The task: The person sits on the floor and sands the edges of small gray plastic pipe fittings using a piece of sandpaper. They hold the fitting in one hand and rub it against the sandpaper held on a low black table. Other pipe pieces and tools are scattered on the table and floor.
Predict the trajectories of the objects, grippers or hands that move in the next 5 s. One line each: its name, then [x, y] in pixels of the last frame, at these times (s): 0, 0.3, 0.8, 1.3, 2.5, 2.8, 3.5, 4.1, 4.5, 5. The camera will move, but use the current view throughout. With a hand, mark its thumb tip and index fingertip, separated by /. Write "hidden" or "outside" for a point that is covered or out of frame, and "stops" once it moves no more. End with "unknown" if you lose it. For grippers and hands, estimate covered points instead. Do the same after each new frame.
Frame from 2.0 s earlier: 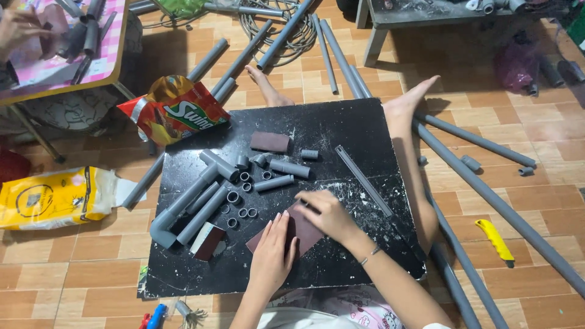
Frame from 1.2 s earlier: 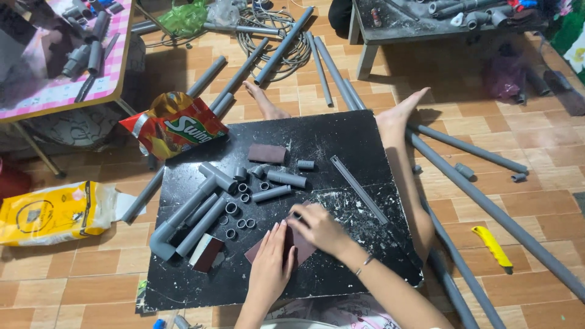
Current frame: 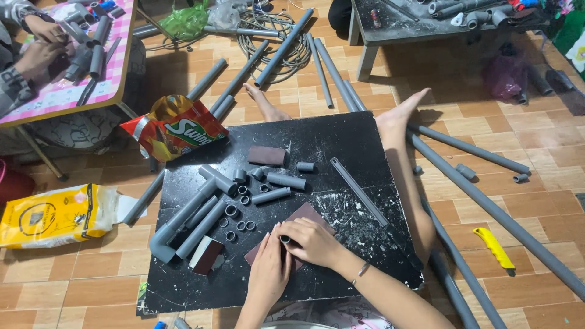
short gray plastic pipe piece: [288, 241] [293, 241] [302, 227] stops
right hand: [288, 243]/[277, 232] [291, 244]/[283, 233] [292, 233]/[289, 222] [291, 238]/[285, 225] [292, 231]/[287, 219] [294, 227]/[290, 216] [294, 226]/[290, 218] [294, 225]/[290, 218] [292, 229]/[288, 223] [292, 229]/[289, 223]

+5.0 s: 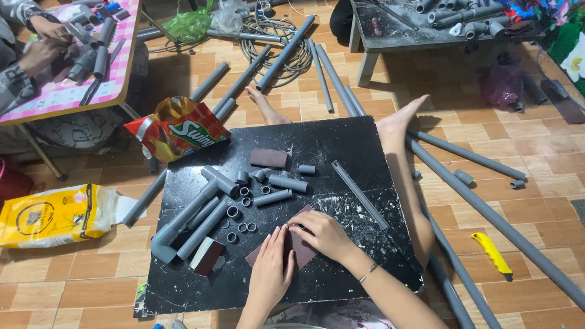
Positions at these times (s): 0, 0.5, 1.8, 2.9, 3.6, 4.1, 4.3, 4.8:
short gray plastic pipe piece: [302, 228] [300, 234] [313, 219] [302, 223] [305, 236] [302, 231] [302, 232] [303, 236]
right hand: [294, 229]/[291, 224] [290, 240]/[287, 232] [304, 216]/[302, 212] [301, 233]/[290, 218] [299, 250]/[304, 240] [297, 243]/[294, 235] stops

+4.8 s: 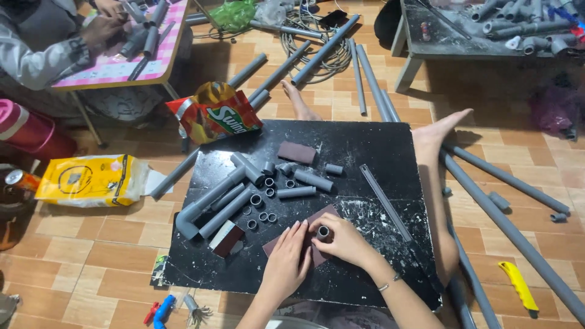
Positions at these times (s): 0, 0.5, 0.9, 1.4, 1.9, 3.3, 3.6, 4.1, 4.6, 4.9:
short gray plastic pipe piece: [324, 233] [324, 233] [325, 233] [328, 228] [326, 229] [329, 228] [321, 226] [325, 228] [328, 212] [335, 200]
right hand: [317, 242]/[313, 233] [317, 242]/[311, 231] [317, 241]/[312, 232] [322, 236]/[314, 225] [320, 238]/[318, 227] [327, 240]/[318, 221] [323, 234]/[314, 216] [324, 238]/[312, 217] [334, 218]/[325, 202] [348, 201]/[337, 193]

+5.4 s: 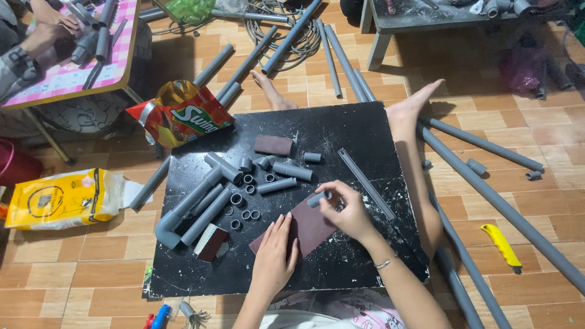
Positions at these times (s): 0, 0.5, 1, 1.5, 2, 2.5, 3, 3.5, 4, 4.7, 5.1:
short gray plastic pipe piece: [318, 198] [327, 199] [318, 202] [317, 207] [317, 205] [321, 201] [316, 206] [309, 215] [310, 213] [311, 214] [322, 198]
left hand: [296, 242]/[288, 216] [296, 242]/[289, 215] [297, 243]/[289, 216] [296, 243]/[289, 216] [297, 243]/[289, 217] [298, 243]/[290, 217] [298, 244]/[290, 216] [313, 251]/[289, 218] stops
right hand: [322, 203]/[318, 194] [325, 204]/[321, 190] [316, 207]/[314, 197] [314, 212]/[311, 200] [314, 210]/[309, 198] [320, 205]/[317, 193] [315, 208]/[312, 196] [303, 221]/[303, 210] [305, 218]/[303, 207] [306, 217]/[305, 207] [318, 200]/[319, 187]

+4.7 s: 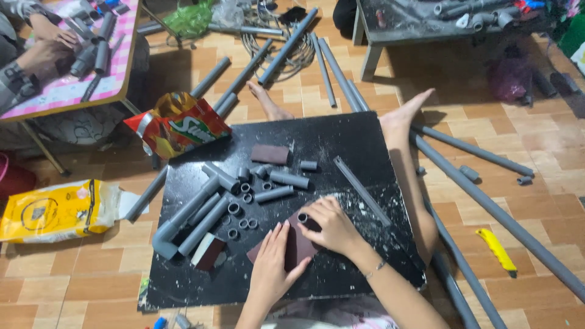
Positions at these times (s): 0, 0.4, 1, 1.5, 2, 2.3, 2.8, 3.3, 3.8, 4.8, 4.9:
short gray plastic pipe piece: [307, 221] [318, 206] [311, 209] [304, 213] [306, 208] [308, 210] [303, 220] [302, 223] [304, 220] [311, 204] [307, 207]
right hand: [302, 225]/[301, 215] [314, 207]/[315, 195] [308, 214]/[307, 201] [301, 222]/[296, 205] [304, 217]/[301, 201] [304, 219]/[299, 206] [301, 229]/[292, 214] [302, 229]/[292, 216] [300, 230]/[294, 215] [307, 211]/[303, 195] [305, 216]/[300, 200]

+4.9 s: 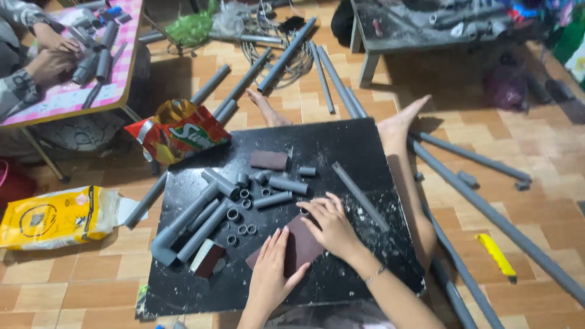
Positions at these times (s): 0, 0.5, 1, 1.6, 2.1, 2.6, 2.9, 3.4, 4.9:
short gray plastic pipe piece: [306, 212] [300, 220] [301, 221] [301, 218] [301, 221] [298, 228] [297, 228] [300, 224] [302, 224]
right hand: [304, 221]/[299, 205] [299, 229]/[290, 215] [300, 228]/[291, 215] [300, 226]/[291, 214] [296, 233]/[294, 212] [296, 238]/[294, 223] [296, 237]/[293, 222] [298, 234]/[295, 218] [308, 232]/[296, 215]

